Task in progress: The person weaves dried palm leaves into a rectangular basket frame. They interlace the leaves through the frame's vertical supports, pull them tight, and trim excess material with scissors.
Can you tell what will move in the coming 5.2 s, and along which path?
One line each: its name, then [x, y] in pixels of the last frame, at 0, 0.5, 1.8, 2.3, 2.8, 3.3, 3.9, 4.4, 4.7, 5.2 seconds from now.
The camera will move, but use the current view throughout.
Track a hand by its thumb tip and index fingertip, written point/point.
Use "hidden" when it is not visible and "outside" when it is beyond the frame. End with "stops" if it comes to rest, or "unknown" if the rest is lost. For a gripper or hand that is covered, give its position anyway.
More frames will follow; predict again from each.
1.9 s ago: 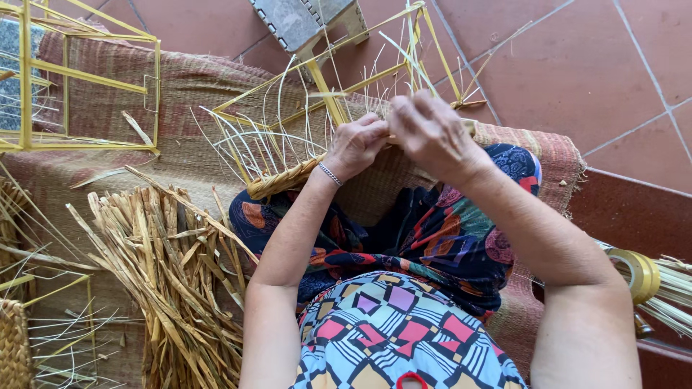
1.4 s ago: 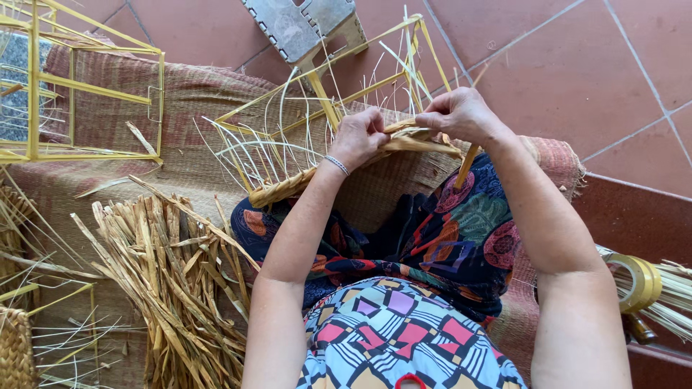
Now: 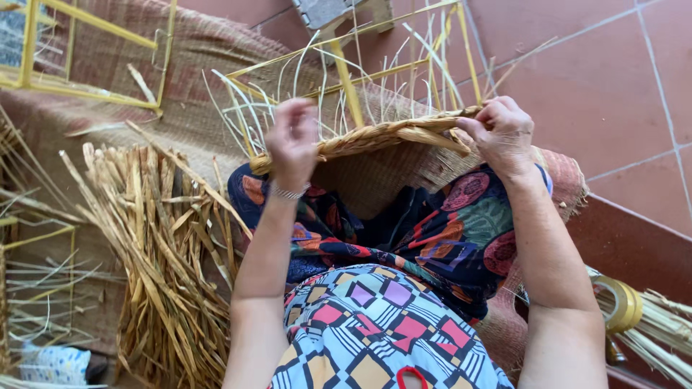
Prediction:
rectangular basket frame with partly woven side: [357, 97] [348, 104] [332, 109] [329, 98] [329, 98] [327, 91] [329, 85] [330, 86] [330, 88] [325, 89]
long dried palm leaf strand: [195, 176] [195, 176] [220, 191] [220, 178] [402, 190] [535, 140] [414, 121] [415, 123] [415, 132] [417, 130]
left hand: [309, 113]/[305, 105] [241, 143]/[243, 141] [235, 163]/[233, 161] [222, 186]/[225, 191] [386, 257]/[379, 244] [368, 132]/[369, 121] [366, 135]/[366, 132] [371, 120]/[369, 117] [374, 115]/[370, 82] [387, 108]/[382, 109]
right hand: [459, 119]/[478, 119] [453, 117]/[471, 122] [438, 133]/[456, 130] [464, 128]/[482, 128] [403, 177]/[399, 149] [551, 175]/[565, 169] [387, 124]/[407, 124] [382, 126]/[397, 127] [403, 138]/[411, 139] [394, 160]/[406, 151]

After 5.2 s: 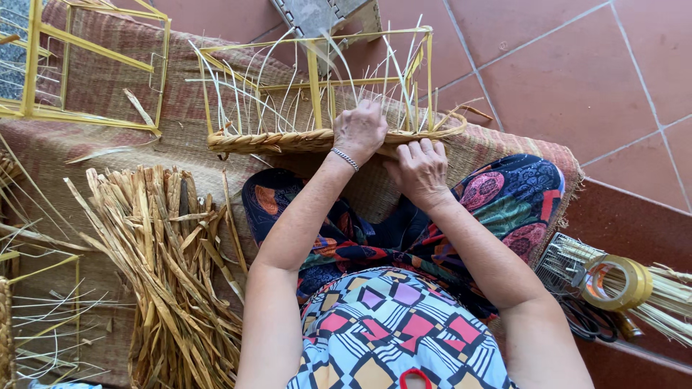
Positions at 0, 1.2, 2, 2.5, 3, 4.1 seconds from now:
long dried palm leaf strand: [411, 135] [410, 133] [415, 149] [425, 128] [427, 135] [428, 144]
left hand: [380, 115]/[375, 116] [373, 138]/[375, 126] [386, 114]/[385, 103] [385, 115]/[386, 112] [389, 124]/[388, 120] [392, 145]/[391, 142]
right hand: [390, 166]/[401, 157] [423, 129]/[429, 126] [399, 143]/[411, 144] [410, 149]/[412, 138] [420, 159]/[427, 142] [406, 133]/[423, 128]

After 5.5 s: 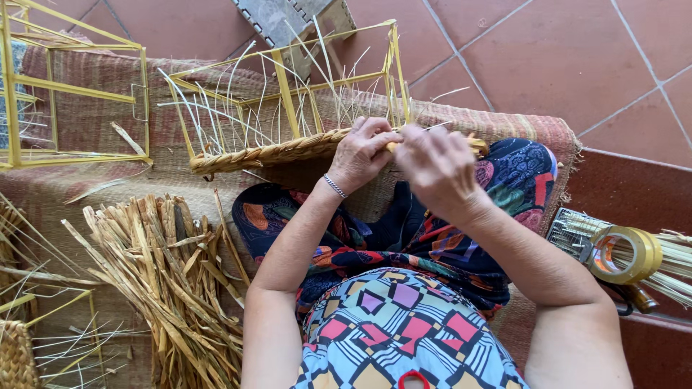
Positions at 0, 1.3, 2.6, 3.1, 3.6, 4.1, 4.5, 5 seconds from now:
long dried palm leaf strand: [416, 143] [413, 166] [457, 179] [340, 38] [335, 55] [325, 49] [326, 50] [338, 51]
left hand: [391, 151]/[392, 137] [389, 118]/[374, 96] [391, 138]/[392, 128] [380, 116]/[373, 104] [383, 115]/[364, 98] [400, 122]/[382, 118] [393, 133]/[391, 124] [391, 132]/[388, 109]
right hand: [405, 149]/[408, 146] [403, 133]/[415, 139] [530, 201]/[472, 168] [419, 117]/[419, 101] [423, 106]/[426, 114] [399, 106]/[412, 86] [391, 101]/[391, 100] [396, 104]/[386, 107]

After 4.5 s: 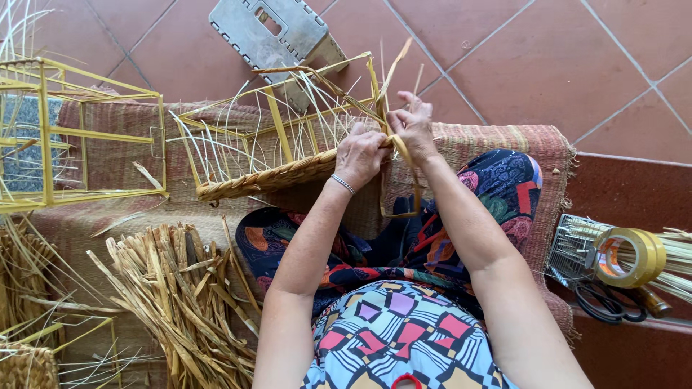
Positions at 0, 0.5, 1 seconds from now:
long dried palm leaf strand: [319, 78] [330, 78] [371, 79]
left hand: [387, 150]/[385, 142] [385, 149]/[380, 128] [382, 145]/[383, 141]
right hand: [385, 120]/[385, 119] [390, 122]/[382, 125] [405, 126]/[399, 124]

